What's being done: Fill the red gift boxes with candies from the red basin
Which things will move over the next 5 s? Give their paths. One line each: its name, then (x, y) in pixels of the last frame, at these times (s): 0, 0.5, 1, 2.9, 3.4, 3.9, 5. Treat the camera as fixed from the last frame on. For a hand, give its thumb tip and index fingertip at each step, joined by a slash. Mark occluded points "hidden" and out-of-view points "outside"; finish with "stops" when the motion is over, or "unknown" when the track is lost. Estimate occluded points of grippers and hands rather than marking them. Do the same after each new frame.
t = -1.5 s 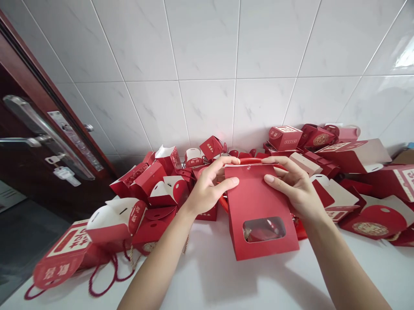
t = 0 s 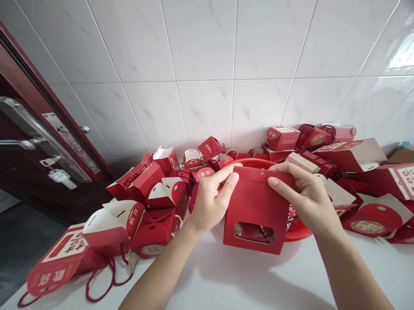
red gift box with window: (258, 209) (257, 212) (270, 237) outside outside outside outside
small red gift box with white interior: (338, 196) (338, 196) (338, 196) (338, 196) (338, 196) (338, 196) (346, 228)
left hand: (239, 174)/(247, 169) (243, 178)/(251, 179) (252, 199)/(265, 199) (256, 231)/(263, 216) (251, 218)/(257, 212) (243, 203)/(246, 200) (244, 204)/(247, 206)
right hand: (268, 176)/(265, 177) (272, 181)/(265, 183) (284, 198)/(276, 198) (376, 261)/outside unknown

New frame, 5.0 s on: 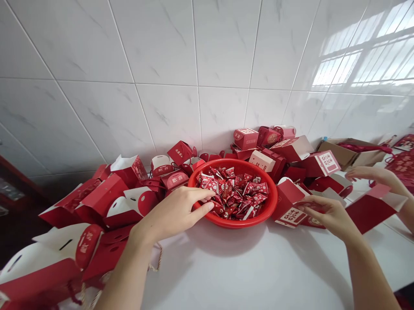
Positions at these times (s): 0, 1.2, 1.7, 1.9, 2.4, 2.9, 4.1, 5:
small red gift box with white interior: (290, 204) (228, 257) (213, 267) (213, 264) (203, 261) stops
left hand: (213, 202)/(218, 203) (225, 215)/(216, 222) (204, 233)/(213, 237) (193, 236)/(200, 250) (178, 237)/(190, 234) (185, 241)/(200, 233) (211, 180)/(208, 172) (209, 194)/(212, 173)
right hand: (299, 204)/(296, 204) (220, 293)/(214, 299) (231, 257)/(226, 255) (238, 250)/(239, 258) (231, 246)/(227, 247) (226, 202)/(223, 202) (225, 181)/(214, 178) (223, 182)/(223, 181)

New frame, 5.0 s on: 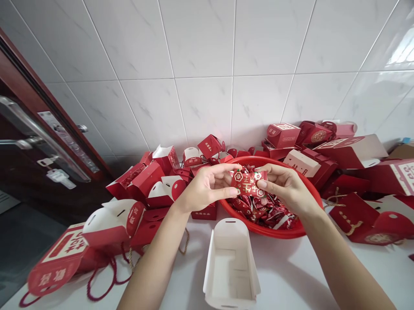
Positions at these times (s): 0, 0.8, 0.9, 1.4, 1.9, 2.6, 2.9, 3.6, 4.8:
left hand: (241, 194)/(244, 170) (239, 171)/(242, 172) (239, 171)/(242, 172) (247, 177)/(251, 180) (242, 168)/(246, 185) (249, 184)/(240, 201) (247, 189)/(244, 195) (250, 193)/(250, 190) (245, 180)/(246, 183)
right hand: (257, 183)/(257, 181) (253, 179)/(258, 186) (253, 179)/(256, 187) (252, 178)/(251, 189) (256, 174)/(256, 185) (255, 184)/(258, 198) (257, 193)/(265, 208) (256, 183)/(258, 191) (253, 182)/(259, 190)

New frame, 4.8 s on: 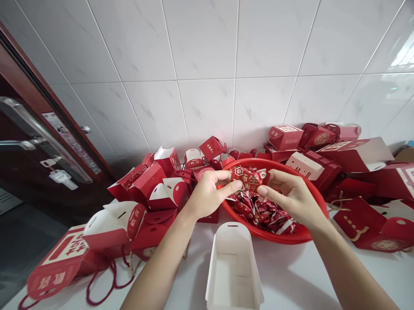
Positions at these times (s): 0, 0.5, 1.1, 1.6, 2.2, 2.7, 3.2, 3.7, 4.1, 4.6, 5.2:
red candy packet with gold pattern: (250, 179) (250, 181) (251, 192) (254, 185) (254, 179) (251, 188) (252, 188) (252, 190) (253, 192) (250, 180) (244, 185)
left hand: (248, 183)/(249, 186) (248, 184)/(251, 181) (248, 183)/(255, 183) (253, 197)/(252, 204) (250, 189)/(245, 202) (248, 185)/(252, 180) (250, 189)/(257, 185) (254, 189)/(257, 190) (253, 185)/(257, 186) (246, 178)/(252, 179) (256, 188)/(255, 182)
right hand: (256, 185)/(262, 194) (260, 187)/(261, 204) (260, 182)/(267, 198) (265, 176)/(273, 193) (259, 189)/(260, 200) (253, 197)/(259, 207) (255, 191)/(257, 194) (254, 190)/(254, 195) (258, 184)/(260, 193) (256, 183)/(259, 192) (255, 186)/(262, 200)

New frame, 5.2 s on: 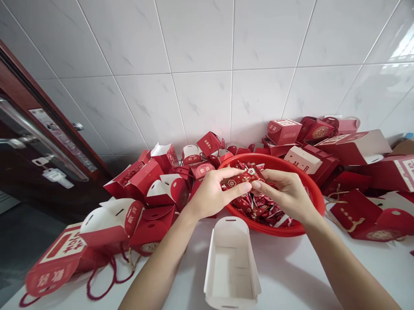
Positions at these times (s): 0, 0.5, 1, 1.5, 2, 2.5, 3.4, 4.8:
red candy packet with gold pattern: (241, 180) (232, 172) (231, 172) (231, 173) (229, 172) (230, 172) (231, 177) (234, 179)
left hand: (253, 182)/(252, 176) (239, 169)/(239, 167) (238, 169)/(237, 165) (238, 169)/(238, 169) (236, 169)/(236, 169) (236, 169)/(235, 170) (241, 172)/(239, 173) (240, 171)/(240, 174)
right hand: (252, 180)/(259, 194) (257, 188)/(254, 191) (252, 203)/(255, 206) (251, 198)/(255, 200) (267, 183)/(271, 186) (246, 205)/(234, 195) (256, 178)/(246, 166) (261, 168)/(253, 164)

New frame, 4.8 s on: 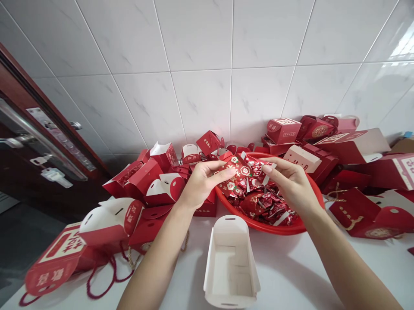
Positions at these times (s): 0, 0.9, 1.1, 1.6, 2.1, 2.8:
red candy packet with white ends: (258, 171) (251, 175) (252, 174) (253, 177) (259, 174) (247, 195)
left hand: (240, 170)/(240, 173) (237, 166)/(237, 175) (239, 167)/(238, 176) (238, 166)/(235, 179) (233, 163)/(229, 170) (234, 169)/(237, 173)
right hand: (261, 166)/(252, 163) (252, 182)/(248, 174) (252, 183)/(249, 174) (252, 185)/(251, 180) (262, 176)/(261, 175) (250, 192)/(247, 194)

